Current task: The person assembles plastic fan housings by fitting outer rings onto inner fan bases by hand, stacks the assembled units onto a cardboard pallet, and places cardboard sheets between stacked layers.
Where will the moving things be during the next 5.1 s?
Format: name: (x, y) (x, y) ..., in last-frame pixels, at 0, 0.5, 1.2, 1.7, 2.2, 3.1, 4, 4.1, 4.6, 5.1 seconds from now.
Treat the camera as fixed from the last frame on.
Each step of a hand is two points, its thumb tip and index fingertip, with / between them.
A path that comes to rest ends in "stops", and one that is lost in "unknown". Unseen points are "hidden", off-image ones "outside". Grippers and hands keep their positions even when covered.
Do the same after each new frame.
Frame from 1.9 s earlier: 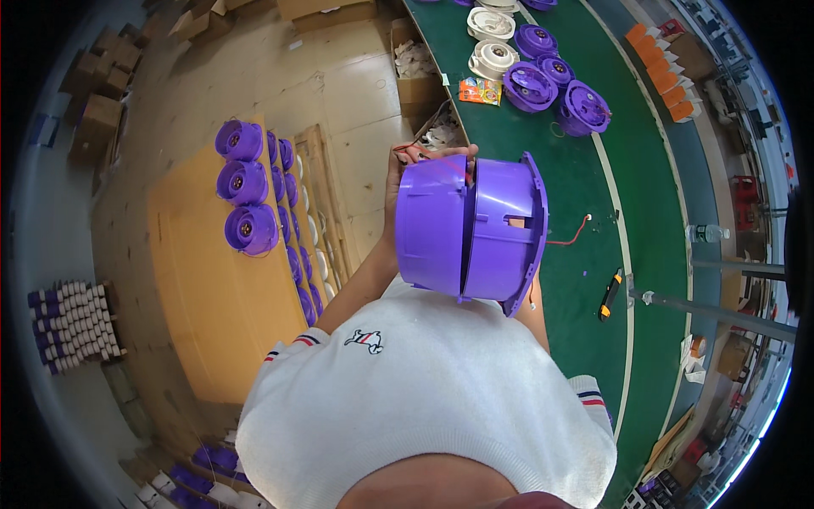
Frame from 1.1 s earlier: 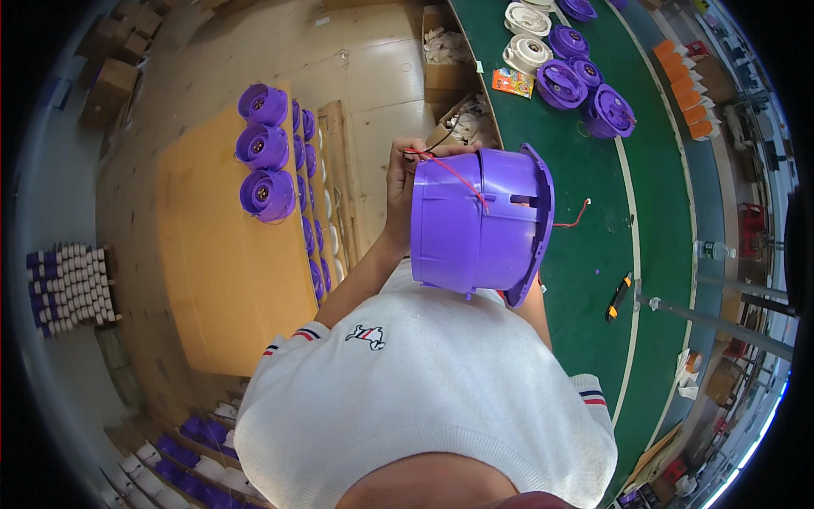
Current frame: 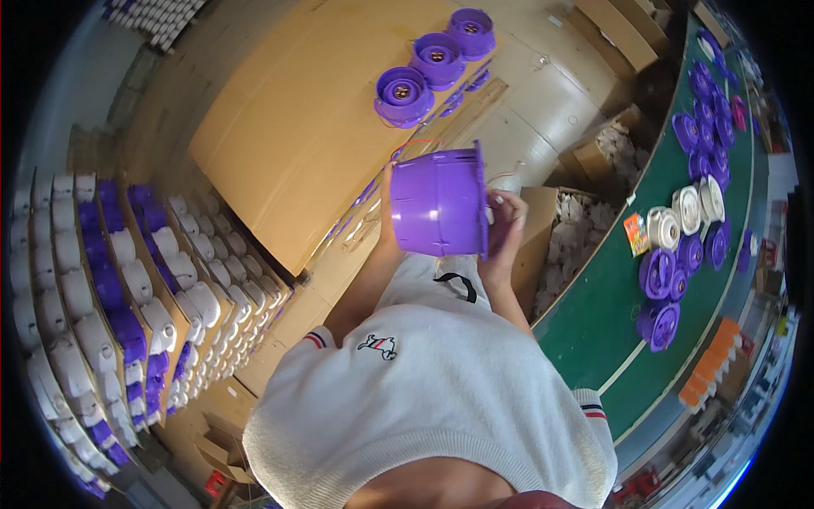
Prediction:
purple outer ring: (417, 204) (317, 180) (272, 150) (282, 143) (288, 140) (315, 152) (347, 142) (353, 136) (359, 132) (366, 135)
purple fan base: (466, 201) (337, 154) (308, 123) (321, 117) (318, 115) (334, 143) (351, 138) (357, 133) (365, 138) (376, 144)
left hand: (403, 168)/(413, 167) (305, 178)/(315, 179) (275, 151)/(289, 153) (282, 145)/(295, 148) (288, 140)/(302, 143) (299, 160)/(300, 162) (332, 144)/(337, 152) (338, 139)/(343, 149) (342, 133)/(346, 142) (306, 130)/(298, 126)
right hand: (514, 215)/(498, 191) (373, 170)/(375, 168) (363, 150)/(364, 151) (374, 147)/(375, 147) (371, 147)/(374, 150) (366, 152)/(360, 155) (384, 145)/(389, 146) (387, 142)/(391, 142) (393, 140)/(394, 137) (492, 240)/(486, 235)

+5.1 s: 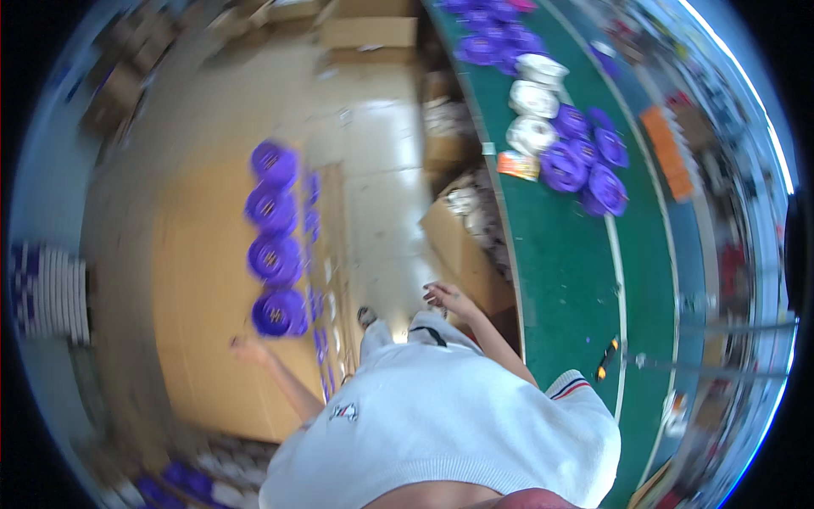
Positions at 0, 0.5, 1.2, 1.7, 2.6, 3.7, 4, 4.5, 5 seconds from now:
purple outer ring: (600, 121) (600, 121) (600, 121) (611, 143) (681, 211) (574, 246) (451, 283) (293, 361) (292, 396)
purple fan base: (612, 146) (612, 146) (612, 146) (627, 175) (681, 255) (595, 263) (517, 269) (346, 317) (313, 373)
left hand: (239, 336)/(231, 337) (477, 169)/(477, 157) (590, 133)/(586, 120) (600, 141)/(594, 132) (658, 227)/(663, 203) (541, 300)/(537, 245) (456, 334)/(396, 292) (343, 380)/(300, 356) (328, 399)/(310, 403)
right hand: (431, 288)/(424, 288) (536, 280)/(528, 276) (635, 203)/(635, 204) (627, 195)/(627, 200) (666, 258)/(673, 255) (593, 235)/(596, 207) (511, 237)/(506, 208) (345, 293)/(347, 284) (299, 346)/(290, 364)

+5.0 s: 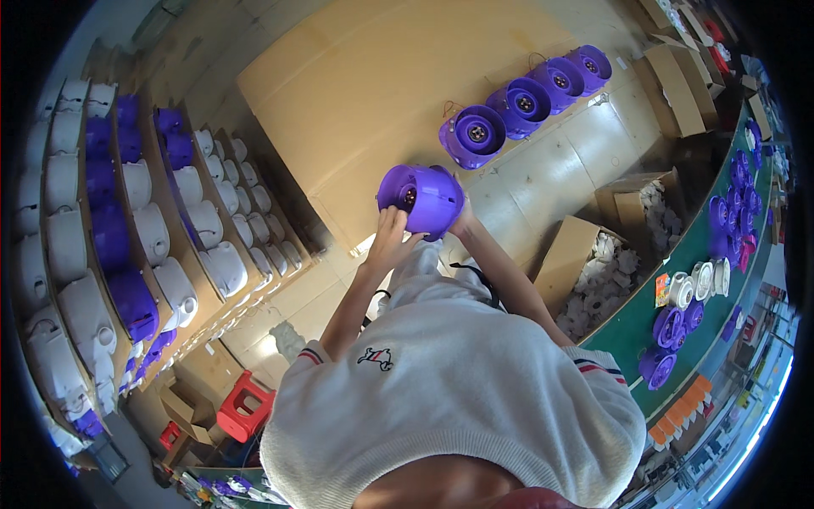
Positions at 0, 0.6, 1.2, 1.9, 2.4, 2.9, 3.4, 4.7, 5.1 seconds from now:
purple outer ring: (406, 196) (422, 188) (420, 166) (423, 167) (420, 167) (428, 172) stops
purple fan base: (436, 202) (437, 196) (424, 171) (426, 171) (423, 170) (430, 176) stops
left hand: (421, 233)/(406, 217) (430, 225)/(424, 211) (419, 194)/(426, 186) (421, 196)/(429, 182) (416, 195)/(422, 181) (434, 197)/(434, 166) (601, 276)/(615, 272) (732, 274)/(741, 273) (736, 266)/(746, 254)
right hand: (454, 173)/(425, 172) (474, 196)/(457, 194) (449, 191)/(444, 183) (481, 237)/(472, 232) (518, 267)/(511, 262) (540, 267)/(532, 263) (601, 315)/(592, 306) (622, 312)/(609, 310) (647, 337)/(638, 334)

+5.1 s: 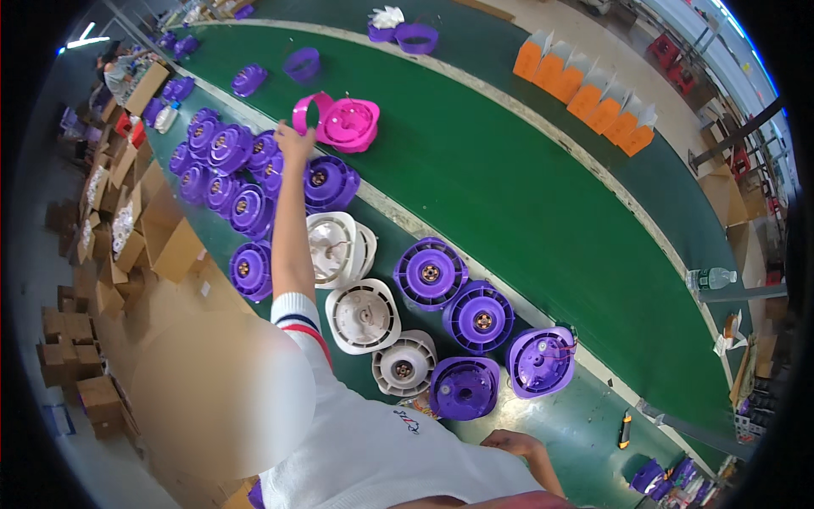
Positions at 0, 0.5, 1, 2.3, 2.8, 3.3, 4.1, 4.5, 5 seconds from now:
pink outer ring: (312, 115) (319, 122) (398, 128) outside outside outside outside outside outside
pink fan base: (348, 125) (348, 125) (455, 133) outside outside outside outside outside outside
left hand: (313, 127)/(283, 116) (326, 134)/(309, 129) (396, 131)/(388, 132) outside outside outside outside outside outside
right hand: (482, 453)/(482, 455) (392, 170)/(407, 164) (485, 150)/(479, 149) outside outside outside outside outside outside

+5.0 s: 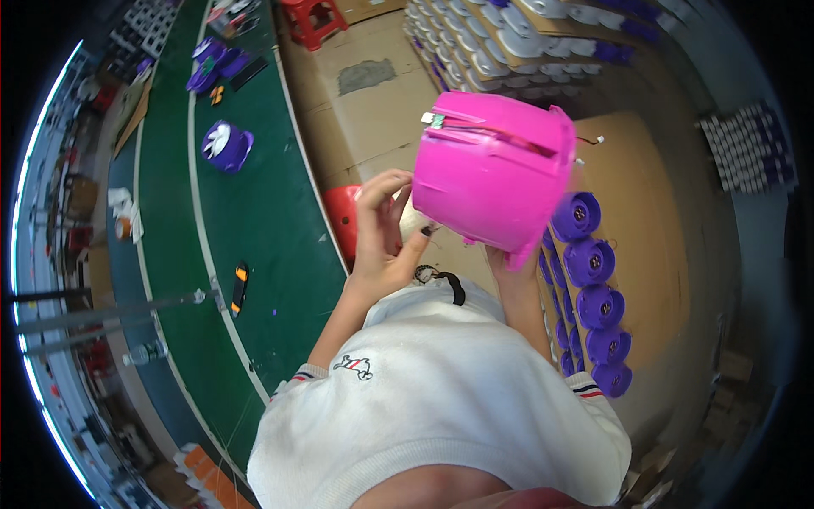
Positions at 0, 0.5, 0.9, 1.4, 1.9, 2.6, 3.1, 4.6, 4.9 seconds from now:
pink outer ring: (455, 163) (547, 214) (527, 184) (539, 154) (552, 168) stops
pink fan base: (530, 182) (571, 269) (545, 221) (539, 171) (546, 174) stops
left hand: (425, 220)/(399, 177) (491, 181)/(543, 217) (497, 160)/(518, 177) (520, 144)/(520, 146) (536, 162)/(532, 154) (534, 160)/(527, 157) (546, 191)/(547, 194) (389, 492)/(384, 489) outside
right hand: (529, 196)/(515, 178) (581, 235)/(597, 219) (575, 218)/(583, 195) (603, 258)/(609, 252) (579, 245)/(588, 242) (539, 272)/(545, 276) (510, 321)/(523, 323) (355, 353)/(351, 361) (343, 372)/(337, 373)

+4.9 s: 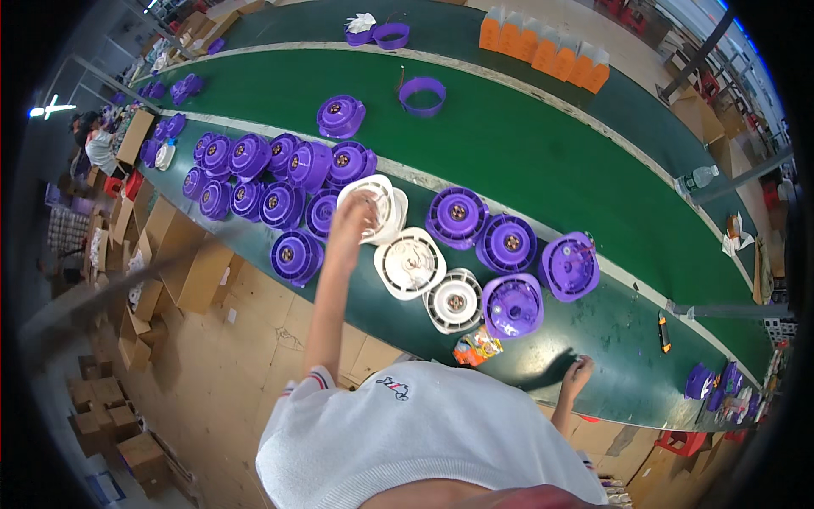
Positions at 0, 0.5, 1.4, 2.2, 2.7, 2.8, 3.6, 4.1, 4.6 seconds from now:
purple outer ring: (422, 97) (422, 97) (590, 251) (593, 496) outside outside outside outside outside
purple fan base: (341, 116) (353, 116) (485, 151) (578, 477) outside outside (593, 496) (612, 494) (603, 500)
left hand: (367, 205)/(373, 196) (365, 130)/(351, 102) (446, 123)/(482, 134) (585, 458)/(590, 451) (557, 500)/(542, 501) (561, 502)/(544, 507) (592, 495)/(601, 492) (624, 485)/(615, 491) (615, 498)/(605, 502)
right hand: (573, 363)/(576, 356) (448, 132)/(446, 112) (623, 269)/(606, 255) (587, 481)/(593, 472) outside outside outside outside outside

